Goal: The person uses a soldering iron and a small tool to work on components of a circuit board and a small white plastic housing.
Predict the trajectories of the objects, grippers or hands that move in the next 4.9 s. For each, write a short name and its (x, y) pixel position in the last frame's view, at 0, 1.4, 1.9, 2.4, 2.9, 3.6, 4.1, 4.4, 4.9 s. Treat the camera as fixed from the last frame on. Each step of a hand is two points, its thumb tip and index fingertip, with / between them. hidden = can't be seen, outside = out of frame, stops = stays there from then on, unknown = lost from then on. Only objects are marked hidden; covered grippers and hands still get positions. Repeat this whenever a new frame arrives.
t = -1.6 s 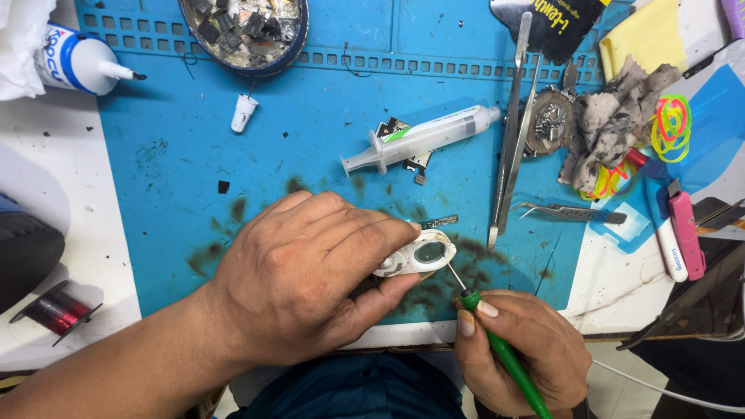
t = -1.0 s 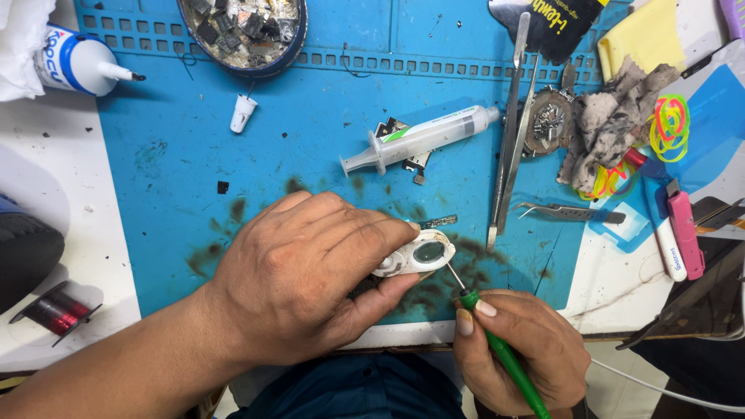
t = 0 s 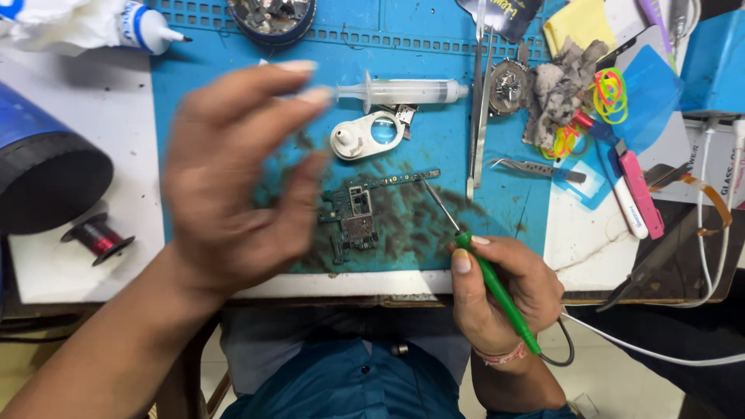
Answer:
green soldering iron: (482, 268) (533, 289) (523, 286) (523, 284) (492, 288) (488, 282) (452, 294) (418, 286) (435, 262)
black spool of red wire: (99, 237) (99, 237) (99, 237) (149, 274) (348, 275) (325, 269) (297, 249) (285, 237) (267, 233)
left hand: (323, 154)/(307, 101) outside (105, 320)/(7, 333) (175, 279)/(122, 277) (348, 285)/(327, 264) (332, 292)/(311, 247) (299, 290)/(279, 224) (279, 289)/(269, 214) (269, 279)/(255, 220)
right hand: (465, 252)/(481, 241) (533, 304)/(549, 280) (521, 296)/(541, 278) (520, 292)/(538, 275) (458, 276)/(482, 262) (446, 270)/(472, 261) (401, 286)/(434, 273) (362, 276)/(400, 252) (377, 258)/(406, 241)

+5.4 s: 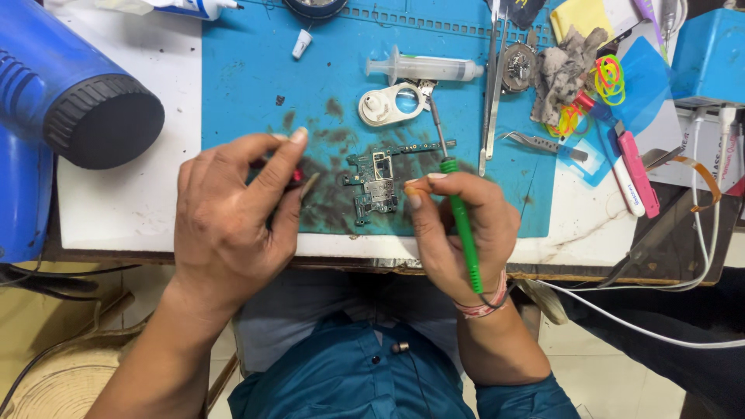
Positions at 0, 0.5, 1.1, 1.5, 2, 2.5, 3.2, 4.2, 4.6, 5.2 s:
green soldering iron: (456, 200) (445, 210) (458, 206) (457, 205) (455, 204) (507, 210) (483, 252) (471, 258) (474, 258) (489, 256)
black spool of red wire: (291, 177) (284, 157) (287, 164) stops
green circuit board with long arm: (380, 177) (380, 177) (380, 177) (380, 177) (380, 177) (380, 177) (403, 150) (401, 153) (400, 152) (416, 146)
left hand: (302, 194)/(303, 133) (379, 204)/(387, 182) (362, 210)/(378, 191) (387, 207)/(384, 171) (380, 211)/(393, 201) (390, 203)/(392, 198) (410, 187)/(418, 173) (410, 190)/(417, 174) (410, 188)/(415, 175) (406, 176)/(413, 161)
right hand: (417, 190)/(440, 176) (404, 200)/(429, 189) (417, 205)/(443, 187) (417, 202)/(442, 186) (415, 202)/(440, 186) (462, 205)/(489, 196) (468, 233)/(486, 228) (449, 237)/(466, 235) (453, 236)/(471, 234) (472, 237)/(489, 231)

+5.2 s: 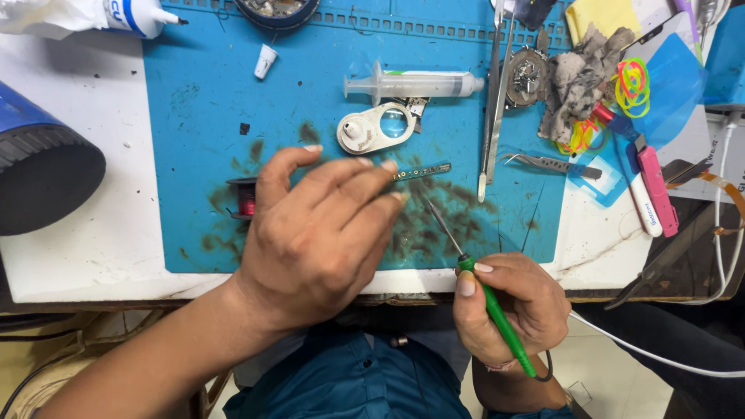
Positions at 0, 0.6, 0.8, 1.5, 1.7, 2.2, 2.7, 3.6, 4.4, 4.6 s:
green soldering iron: (485, 296) (497, 291) (505, 274) (484, 258) (492, 266) (484, 268) (476, 276) stops
green circuit board with long arm: (399, 176) (423, 173) (424, 164) (408, 146) (403, 145) stops
left hand: (386, 214)/(395, 197) (398, 219)/(416, 195) (400, 219)/(411, 192) (391, 206)/(402, 177) (390, 205)/(400, 178) stops
right hand: (467, 270)/(487, 266) (480, 273)/(498, 264) (482, 271)/(492, 240) (461, 262)/(480, 215) (487, 267)/(501, 231) (473, 263)/(486, 238) (457, 257)/(473, 245) (455, 256)/(467, 244) stops

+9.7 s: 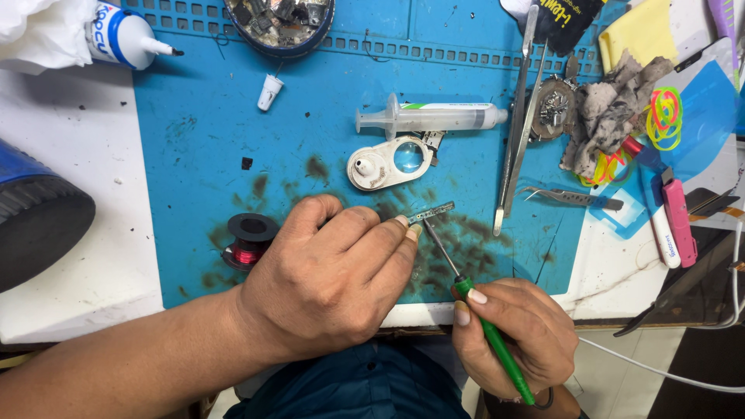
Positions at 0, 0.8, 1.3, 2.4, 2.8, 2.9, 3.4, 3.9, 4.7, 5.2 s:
green soldering iron: (483, 319) (483, 320) (484, 320) (483, 321) (482, 320) (482, 320) (484, 322) (483, 322) (502, 324) (518, 328)
green circuit board with long arm: (418, 216) (417, 218) (417, 218) (417, 218) (417, 218) (416, 218) (417, 219) (416, 219) (417, 225) (419, 233)
right hand: (462, 295)/(475, 289) (462, 296)/(474, 290) (463, 297)/(475, 290) (462, 297)/(475, 291) (460, 296)/(474, 290) (460, 297)/(473, 290) (462, 297)/(475, 291) (462, 297)/(475, 290) (485, 306)/(505, 291) (506, 307)/(521, 295)

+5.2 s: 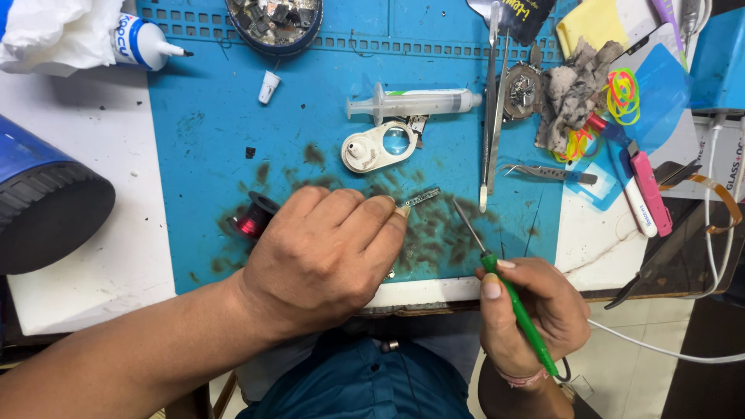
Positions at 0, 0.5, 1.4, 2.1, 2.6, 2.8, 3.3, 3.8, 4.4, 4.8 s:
green soldering iron: (509, 293) (547, 292) (453, 93) (526, 240) (519, 233) (519, 233) (517, 231) (510, 272) (495, 283) (487, 291)
clear plastic syringe: (414, 102) (414, 102) (411, 69) (420, 71) stops
left hand: (393, 230)/(393, 212) (393, 234)/(397, 215) (383, 256)/(388, 233) (388, 239)/(390, 221) (390, 237)/(393, 218) (390, 236)/(393, 221) (390, 238)/(393, 220) (387, 236)/(396, 207) stops
right hand: (496, 275)/(508, 262) (522, 269)/(530, 262) (436, 115)/(414, 57) (524, 237)/(538, 230) (511, 231)/(524, 226) (511, 230)/(523, 226) (509, 232)/(523, 225) (516, 274)/(523, 255) (482, 271)/(501, 258) (468, 276)/(490, 268)

